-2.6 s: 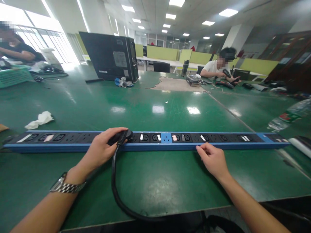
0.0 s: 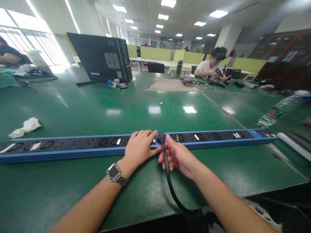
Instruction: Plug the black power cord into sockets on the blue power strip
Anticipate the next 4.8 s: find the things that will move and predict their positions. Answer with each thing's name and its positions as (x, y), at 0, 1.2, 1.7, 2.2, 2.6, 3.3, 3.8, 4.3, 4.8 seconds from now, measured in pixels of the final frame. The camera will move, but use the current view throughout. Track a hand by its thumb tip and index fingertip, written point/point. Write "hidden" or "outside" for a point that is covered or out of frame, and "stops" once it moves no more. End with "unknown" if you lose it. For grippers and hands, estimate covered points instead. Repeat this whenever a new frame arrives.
black power cord with plug: (169, 178) (213, 173) (215, 175) (214, 172) (210, 179) (251, 168) (258, 169) (265, 168) (255, 166)
right hand: (141, 136)/(137, 149) (173, 136)/(177, 148) (171, 138)/(175, 143) (170, 139)/(171, 140) (169, 142)/(169, 132) (204, 131)/(201, 128) (205, 137)/(202, 131) (204, 136)/(199, 133) (206, 133)/(204, 128)

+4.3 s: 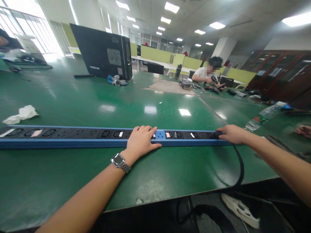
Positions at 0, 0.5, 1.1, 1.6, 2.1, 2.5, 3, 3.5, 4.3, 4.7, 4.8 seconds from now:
black power cord with plug: (242, 164) (234, 162) (142, 170) (114, 173) (118, 173) (155, 169) (162, 168) (190, 158) (199, 164) (200, 164) (205, 158)
left hand: (137, 145)/(133, 130) (136, 145)/(133, 130) (120, 133)/(124, 125) (106, 138)/(105, 129) (105, 135)/(104, 125) (136, 135)/(138, 128) (137, 143)/(138, 127) (139, 145)/(135, 131) stops
right hand: (195, 137)/(191, 134) (196, 134)/(195, 129) (153, 138)/(151, 132) (167, 144)/(167, 149) (167, 144)/(166, 150) (167, 144)/(167, 150) (163, 143)/(162, 149) (163, 124)/(163, 132) (165, 133)/(165, 143) (172, 130)/(167, 139) (180, 126)/(176, 136)

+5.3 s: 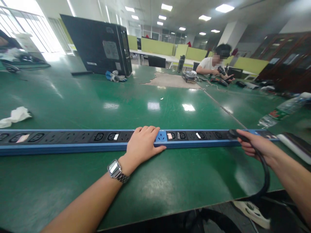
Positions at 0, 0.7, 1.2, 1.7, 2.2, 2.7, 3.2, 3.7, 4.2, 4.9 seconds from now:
black power cord with plug: (265, 167) (263, 164) (269, 163) (261, 169) (172, 174) (110, 179) (116, 179) (123, 177) (156, 174) (172, 177)
left hand: (141, 147)/(137, 130) (141, 147)/(137, 130) (141, 146)/(137, 130) (141, 146)/(138, 130) (132, 139)/(138, 125) (95, 138)/(99, 128) (102, 140)/(105, 131) (118, 134)/(118, 123) (137, 135)/(137, 128) (135, 145)/(135, 130)
right hand: (211, 130)/(215, 139) (213, 132)/(217, 144) (207, 128)/(216, 140) (206, 134)/(215, 144) (138, 137)/(142, 147) (168, 146)/(169, 155) (167, 147)/(168, 157) (167, 146)/(168, 155) (166, 146)/(168, 155) (147, 136)/(142, 148)

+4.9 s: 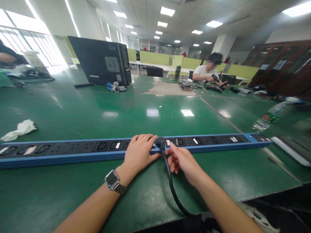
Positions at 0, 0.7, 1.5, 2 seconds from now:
black power cord with plug: (171, 181) (218, 174) (210, 174) (213, 173)
right hand: (145, 143)/(141, 155) (171, 137)/(174, 147) (169, 140)/(172, 151) (176, 143)/(173, 148)

